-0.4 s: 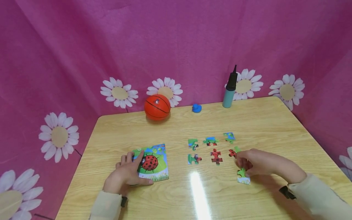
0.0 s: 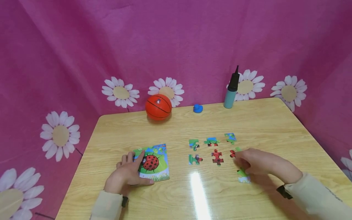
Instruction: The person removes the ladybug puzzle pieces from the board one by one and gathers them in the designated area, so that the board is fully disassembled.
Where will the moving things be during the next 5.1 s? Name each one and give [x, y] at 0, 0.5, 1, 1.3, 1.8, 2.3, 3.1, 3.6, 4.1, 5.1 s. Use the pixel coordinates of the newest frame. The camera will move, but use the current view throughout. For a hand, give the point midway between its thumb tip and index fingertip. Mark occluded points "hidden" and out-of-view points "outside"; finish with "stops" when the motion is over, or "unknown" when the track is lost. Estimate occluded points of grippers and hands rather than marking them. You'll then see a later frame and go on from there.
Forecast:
green and white edge puzzle piece: [150, 176] [150, 176] [150, 176] [150, 176] [150, 176] [149, 173] [149, 172] [162, 169] [191, 167] [217, 183]
right hand: [242, 166] [217, 159] [181, 153] [164, 159] [155, 172] [154, 171] [156, 171] [166, 164] [194, 163] [217, 175]

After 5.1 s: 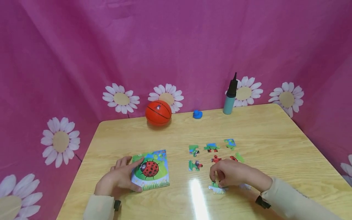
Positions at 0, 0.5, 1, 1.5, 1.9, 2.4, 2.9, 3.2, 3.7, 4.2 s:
dark green and white corner puzzle piece: [137, 182] [137, 182] [137, 182] [137, 182] [137, 182] [137, 180] [143, 177] [163, 180] [195, 188] [196, 188]
right hand: [217, 181] [206, 172] [173, 165] [149, 175] [142, 175] [142, 175] [149, 171] [167, 172] [194, 179] [197, 178]

